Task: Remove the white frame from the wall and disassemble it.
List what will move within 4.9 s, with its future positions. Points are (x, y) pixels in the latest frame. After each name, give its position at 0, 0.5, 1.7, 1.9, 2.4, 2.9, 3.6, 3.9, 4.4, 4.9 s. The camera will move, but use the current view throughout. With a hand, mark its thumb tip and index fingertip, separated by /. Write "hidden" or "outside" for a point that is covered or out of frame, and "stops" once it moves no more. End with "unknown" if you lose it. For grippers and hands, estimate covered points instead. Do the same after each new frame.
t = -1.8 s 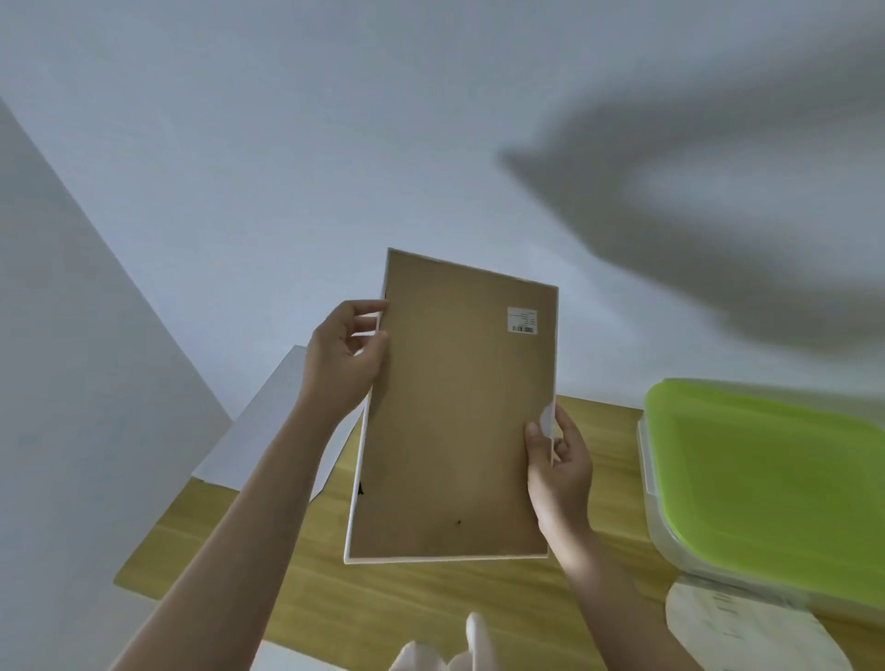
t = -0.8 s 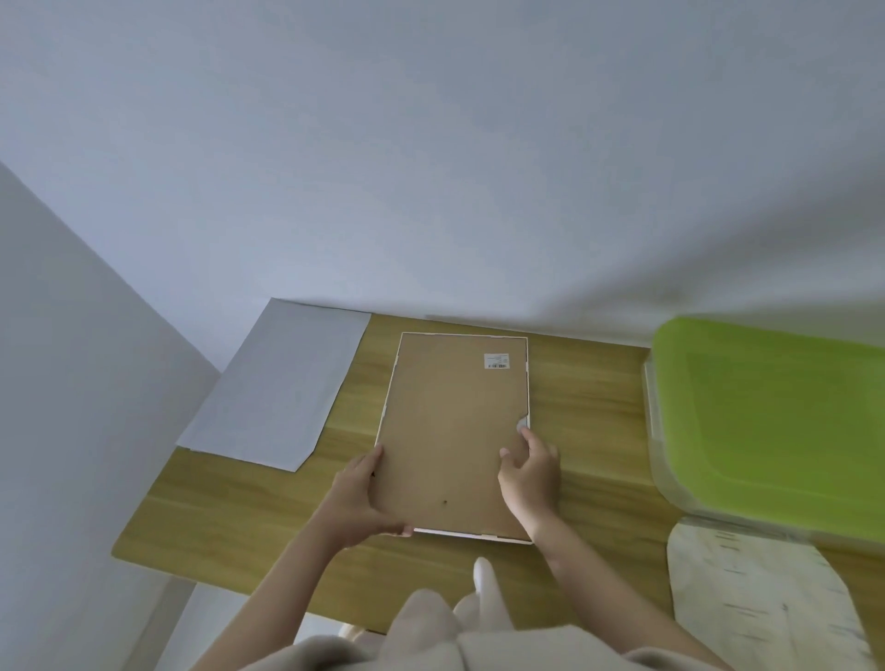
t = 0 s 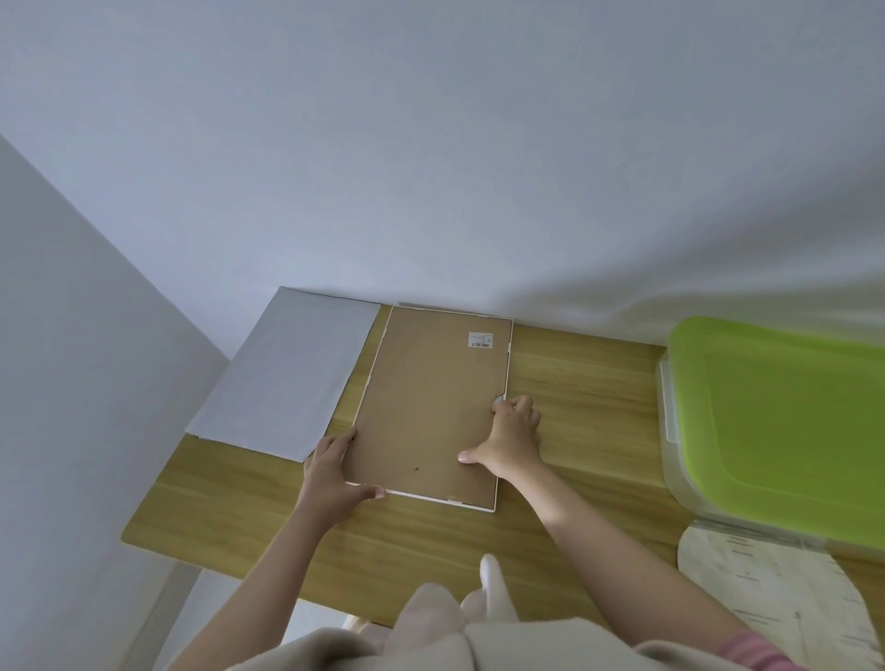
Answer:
brown backing board: (433, 403) (436, 398) (440, 371) (498, 395) (580, 473) stops
left hand: (387, 492)/(353, 425) (386, 494)/(355, 426) (379, 473)/(356, 396) (427, 498)/(416, 419) (509, 577)/(501, 498) (504, 569)/(497, 516) (480, 536)/(476, 509) (403, 469)/(393, 433) (368, 464)/(367, 389) (366, 460)/(366, 388)
right hand: (455, 455)/(492, 414) (461, 448)/(497, 404) (480, 433)/(505, 390) (547, 456)/(568, 411) (642, 542)/(662, 500) (637, 545)/(654, 510) (599, 520)/(613, 492) (524, 456)/(539, 428) (465, 359)/(496, 335) (451, 360)/(502, 324)

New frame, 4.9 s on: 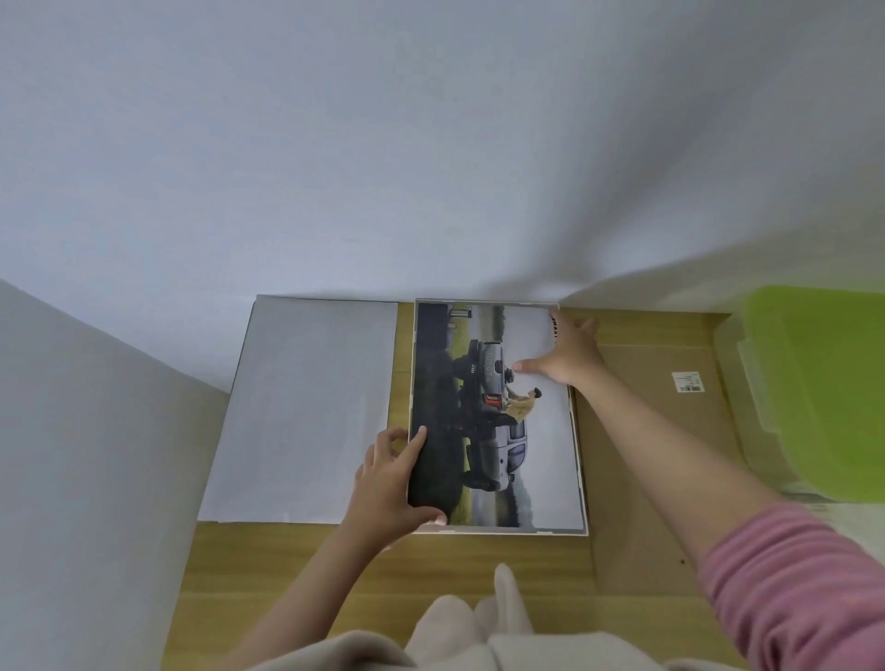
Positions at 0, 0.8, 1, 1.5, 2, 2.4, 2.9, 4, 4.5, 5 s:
car photo print: (492, 411) (495, 404) (495, 400) (494, 394) (538, 360) (586, 413) (645, 490) (712, 521) (709, 510) (797, 509)
left hand: (452, 511)/(423, 421) (455, 515)/(424, 424) (454, 514)/(423, 425) (448, 514)/(420, 432) (439, 470)/(430, 419) (464, 461)/(466, 429) (626, 485)/(639, 461) (808, 588)/(771, 495) (821, 583)/(794, 522) (617, 552)/(607, 517)
right hand: (509, 367)/(551, 312) (535, 314)/(558, 273) (531, 307)/(545, 275) (532, 307)/(518, 283) (656, 286)/(662, 255) (783, 430)/(801, 422) outside outside outside (756, 564)/(745, 544)

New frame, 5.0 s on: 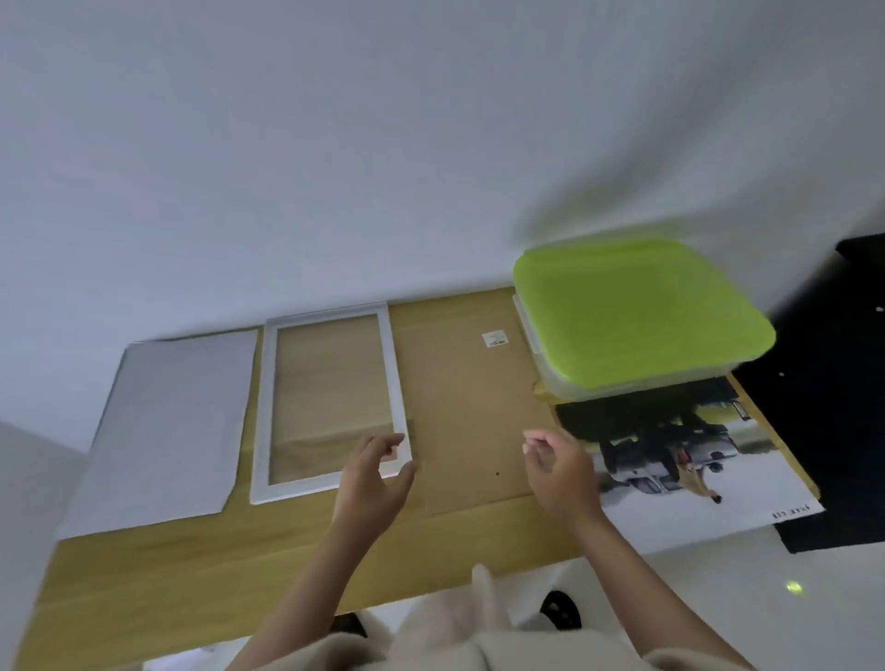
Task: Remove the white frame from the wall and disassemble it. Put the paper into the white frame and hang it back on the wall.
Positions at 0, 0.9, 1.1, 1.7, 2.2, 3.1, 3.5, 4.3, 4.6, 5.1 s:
white "Document Frame A4" paper: (169, 429) (204, 437) (211, 437) (195, 432) (202, 395) (342, 403) (342, 400) (332, 394) stops
left hand: (414, 462)/(406, 438) (115, 485)/(87, 472) (116, 483)/(85, 471) (85, 489)/(87, 473) (88, 470)/(84, 451) (270, 451)/(267, 436) (269, 454)/(267, 434) (358, 455)/(348, 433) (423, 482)/(417, 473) (442, 485)/(428, 467)
right hand: (531, 450)/(524, 437) (213, 350)/(223, 332) (212, 369)/(238, 342) (212, 359)/(204, 344) (233, 319)/(237, 286) (374, 337)/(385, 317) (366, 336)/(380, 316) (467, 406)/(478, 377) (533, 439)/(544, 413) (532, 441)/(550, 419)

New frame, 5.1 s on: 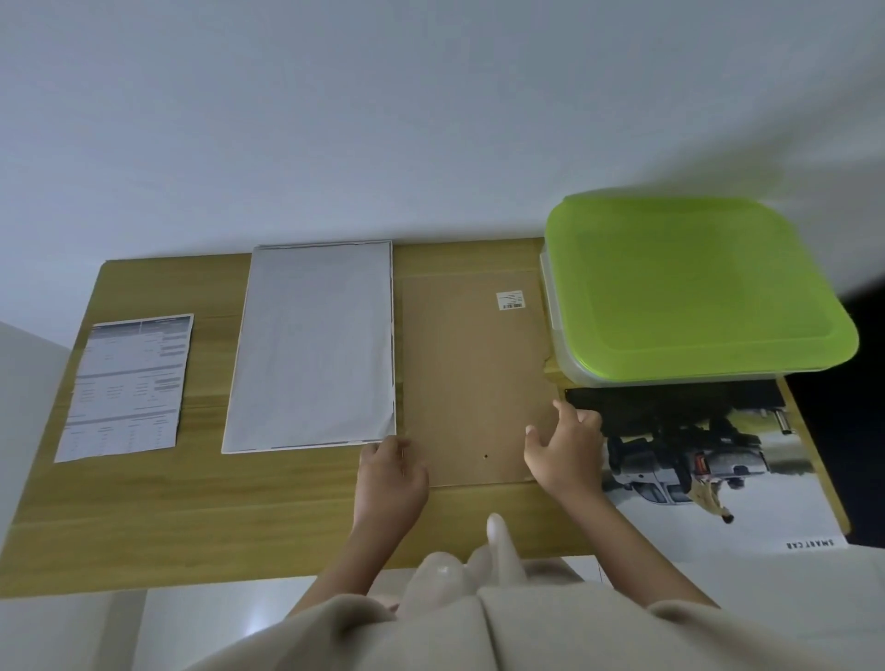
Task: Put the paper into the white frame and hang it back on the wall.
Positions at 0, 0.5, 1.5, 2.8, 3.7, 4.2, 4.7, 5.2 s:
white A4 picture frame: (315, 343) (315, 343) (315, 343) (312, 347) (312, 345) (305, 351) (288, 362) (208, 325)
brown backing board: (477, 376) (479, 375) (306, 349) (321, 348) (326, 348) (320, 352) (318, 358) hidden
white "Document Frame A4" paper: (315, 344) (315, 344) hidden hidden hidden hidden hidden (187, 329)
left hand: (421, 464)/(410, 440) (409, 463)/(400, 429) (213, 429)/(211, 397) (240, 429)/(241, 376) (240, 425)/(241, 366) (238, 428)/(245, 373) (205, 439)/(211, 366) (227, 455)/(225, 396)
right hand: (530, 427)/(555, 403) (536, 403)/(563, 391) (360, 372)/(386, 352) (369, 389)/(390, 345) (331, 295)/(366, 257) (344, 385)/(379, 349) (361, 366)/(391, 344) (209, 314)/(277, 211)

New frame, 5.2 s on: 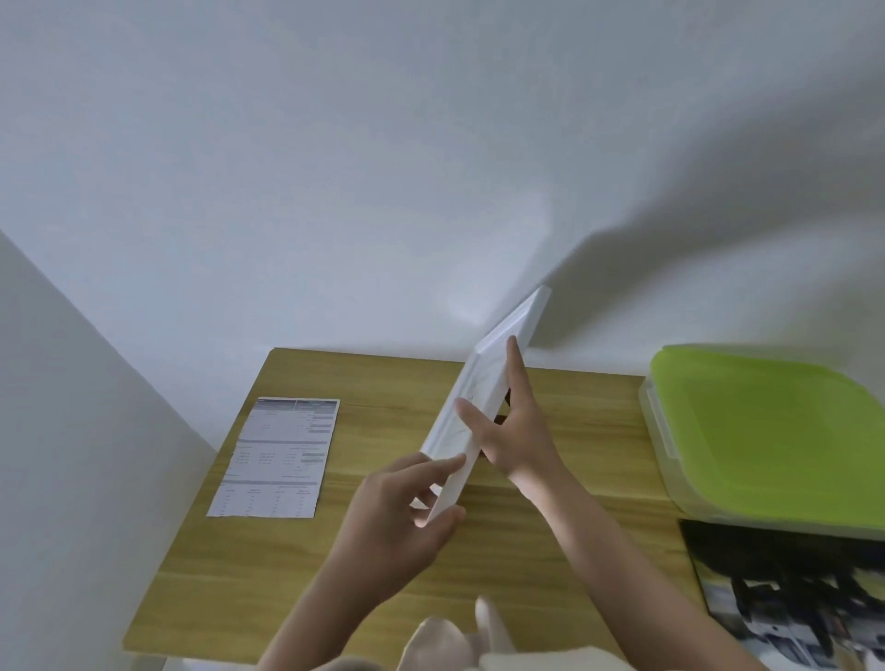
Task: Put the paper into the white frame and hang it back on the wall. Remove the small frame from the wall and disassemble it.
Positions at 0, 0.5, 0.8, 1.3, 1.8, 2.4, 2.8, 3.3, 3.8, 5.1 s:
white A4 picture frame: (477, 401) (452, 406) (463, 374) (535, 179) outside outside outside outside stops
white "Document Frame A4" paper: (473, 401) (452, 406) (463, 374) (535, 179) outside outside outside outside stops
left hand: (461, 509)/(471, 458) (371, 449)/(364, 417) (367, 427)/(365, 384) (417, 233)/(408, 151) outside (486, 34)/outside (495, 84)/outside (510, 104)/(470, 4) (772, 34)/outside outside
right hand: (454, 394)/(511, 330) (521, 404)/(541, 353) (546, 366)/(568, 321) (651, 153)/(701, 81) outside outside (702, 34)/outside (696, 59)/outside outside outside

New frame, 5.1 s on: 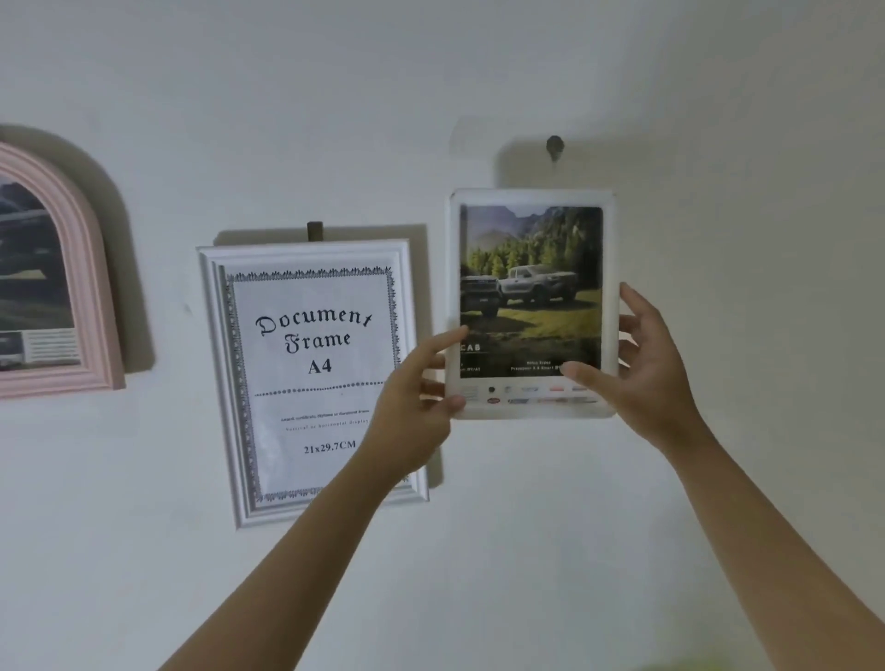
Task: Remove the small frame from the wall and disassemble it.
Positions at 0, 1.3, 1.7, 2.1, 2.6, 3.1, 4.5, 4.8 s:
small white picture frame: (532, 304) outside outside outside outside outside outside outside
left hand: (461, 398)/(471, 331) outside outside outside outside outside outside outside
right hand: (565, 366)/(610, 289) outside outside outside outside outside outside outside

